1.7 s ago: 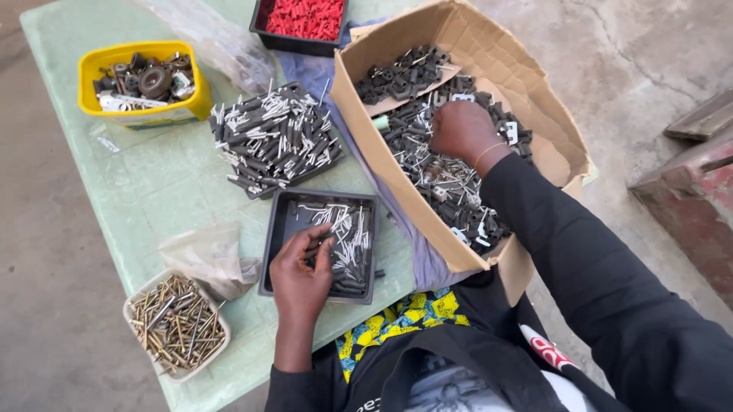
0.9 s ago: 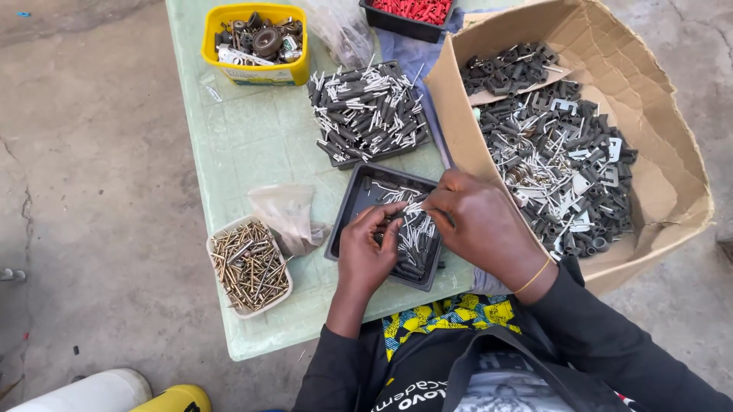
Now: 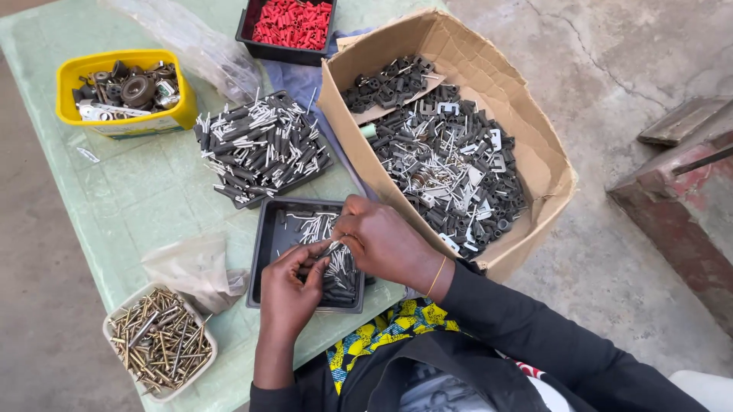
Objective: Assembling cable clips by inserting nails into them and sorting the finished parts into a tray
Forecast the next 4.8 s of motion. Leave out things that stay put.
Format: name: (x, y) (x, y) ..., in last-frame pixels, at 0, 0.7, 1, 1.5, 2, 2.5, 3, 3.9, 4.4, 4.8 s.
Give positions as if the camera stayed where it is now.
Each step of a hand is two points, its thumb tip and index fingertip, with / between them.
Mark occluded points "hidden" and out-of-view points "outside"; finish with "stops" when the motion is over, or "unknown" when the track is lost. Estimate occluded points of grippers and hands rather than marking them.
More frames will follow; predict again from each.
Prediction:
black plastic clip sleeve: (313, 259) (310, 258) (305, 260) (308, 259) (304, 248) (156, 136) (184, 132) hidden hidden hidden
small bunch of silver nails: (333, 245) (323, 248) (320, 250) (326, 247) (316, 230) (159, 117) hidden hidden hidden hidden
left hand: (325, 260)/(330, 245) (324, 261)/(321, 240) (323, 261)/(320, 241) (321, 257)/(321, 241) (306, 251)/(305, 233) (160, 141)/(151, 125) (159, 116)/(186, 122) (370, 215)/(372, 195) (436, 149)/(445, 149) (415, 181)/(419, 179)
right hand: (344, 237)/(340, 241) (330, 246)/(334, 245) (328, 245)/(331, 244) (330, 247)/(330, 243) (327, 249)/(322, 233) (390, 206)/(382, 194) (383, 206)/(377, 196) (507, 127)/(500, 116) (462, 183)/(465, 177) (463, 173)/(461, 165)

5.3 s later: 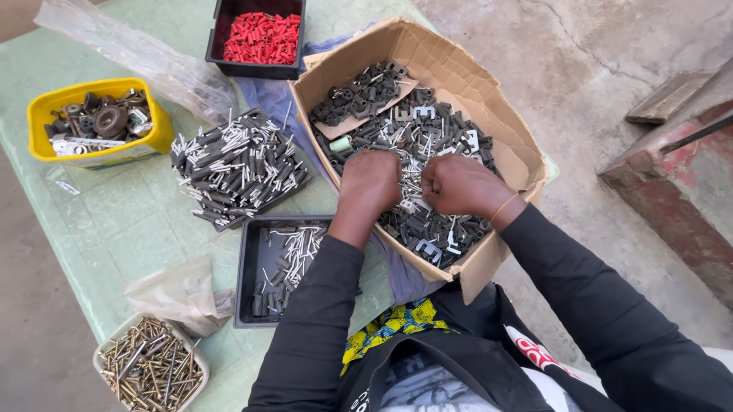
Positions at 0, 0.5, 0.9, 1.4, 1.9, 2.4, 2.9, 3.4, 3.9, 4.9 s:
small bunch of silver nails: hidden (433, 134) (451, 125) (425, 154) (402, 179) (405, 181) (408, 183) (436, 151) (416, 169) (445, 123)
left hand: (390, 183)/(395, 182) (382, 129)/(397, 107) (374, 113)/(379, 89) (371, 116)/(377, 93) (376, 124)/(386, 100) (377, 123)/(388, 99) (378, 123)/(389, 99) (398, 148)/(406, 127) (399, 138)/(401, 125) (404, 142)/(397, 122)
right hand: (425, 197)/(433, 195) (441, 147)/(432, 135) (454, 135)/(445, 112) (380, 186)/(375, 180) (396, 190)/(399, 176) (374, 206)/(378, 190) (397, 196)/(395, 186) (414, 154)/(413, 146) (402, 181)/(400, 177) (436, 125)/(438, 117)

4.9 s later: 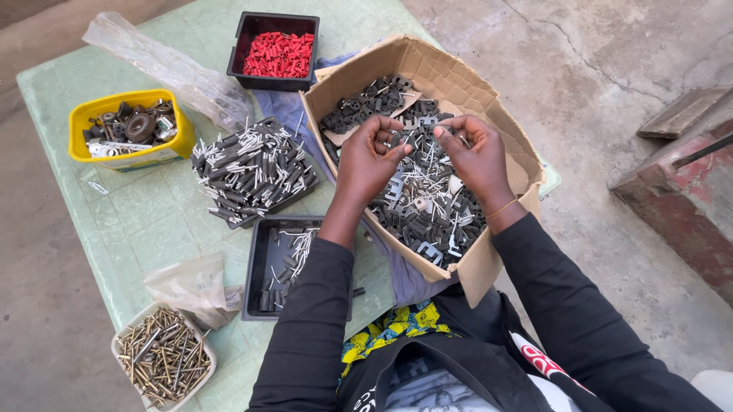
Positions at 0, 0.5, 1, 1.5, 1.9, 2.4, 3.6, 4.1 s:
black plastic clip sleeve: (385, 144) (388, 144) (366, 169) (214, 312) (269, 281) (269, 284) (281, 266) (282, 266)
small bunch of silver nails: (444, 129) (417, 128) (362, 197) (293, 284) (298, 254) (281, 256) (294, 252) (291, 248)
left hand: (405, 147)/(399, 128) (403, 143)/(406, 135) (358, 163)/(373, 165) (199, 303)/(203, 283) (279, 279)/(273, 273) (288, 275)/(278, 264) (292, 264)/(286, 249) (286, 267)/(283, 253)
right hand: (436, 131)/(437, 123) (418, 126)/(416, 131) (404, 139)/(414, 131) (295, 291)/(286, 276) (307, 251)/(294, 245) (282, 247)/(286, 241) (296, 246)/(303, 240) (296, 244)/(292, 237)

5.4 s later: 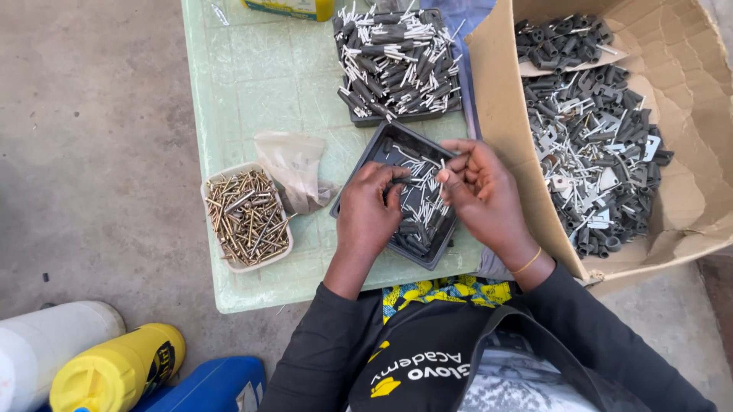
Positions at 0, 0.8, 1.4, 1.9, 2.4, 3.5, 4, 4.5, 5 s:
black plastic clip sleeve: (400, 181) (405, 177) (414, 178) (401, 176) (396, 178) (401, 181) (400, 181) (392, 178) (393, 177)
right hand: (442, 172)/(445, 143) (437, 165)/(440, 159) (432, 175)/(435, 169) (439, 182)/(437, 169) (434, 190)/(428, 182) (440, 167)/(445, 160) (435, 166)/(434, 158) (423, 201)/(427, 192) (426, 192)/(431, 187)

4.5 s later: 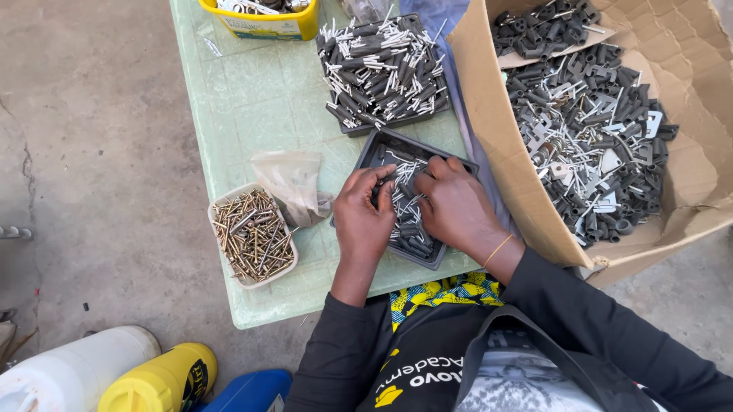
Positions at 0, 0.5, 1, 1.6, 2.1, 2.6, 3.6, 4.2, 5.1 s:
black plastic clip sleeve: (384, 183) (384, 182) (388, 180) (390, 184) (395, 187) (404, 190) (393, 204) (404, 197) (357, 15)
silver nail: hidden (423, 189) (424, 172) (418, 178) (417, 182) (419, 186) (414, 200) hidden hidden
left hand: (388, 182)/(393, 169) (390, 183)/(395, 170) (390, 186)/(395, 172) (394, 188)/(400, 173) (397, 191)/(403, 175) (399, 198)/(407, 185) (405, 206)/(410, 192) (407, 201)/(414, 186) (374, 192)/(389, 172)
right hand: (420, 202)/(424, 193) (421, 193)/(424, 187) (439, 177)/(439, 173) (434, 184)/(428, 171) (428, 181)/(423, 172) (426, 188)/(420, 173) (419, 206)/(417, 191) (421, 196)/(420, 186) (343, 19)/(340, 15)

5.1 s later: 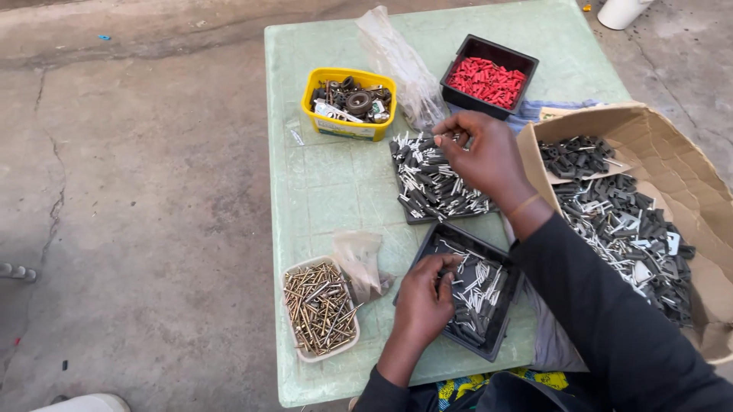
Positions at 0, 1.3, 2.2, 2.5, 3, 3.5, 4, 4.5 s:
left hand: (445, 276)/(460, 259) (449, 275)/(451, 233) (458, 270)/(456, 254) (460, 269)/(460, 253) (462, 274)/(467, 258) (454, 265)/(457, 250) (448, 264)/(454, 249) (448, 265)/(456, 250)
right hand: (440, 138)/(437, 135) (466, 267)/(463, 258) (471, 280)/(475, 273) (491, 260)/(494, 262) (482, 269)/(483, 265) (476, 264)/(470, 256) (471, 266)/(474, 259) (480, 255)/(485, 257)

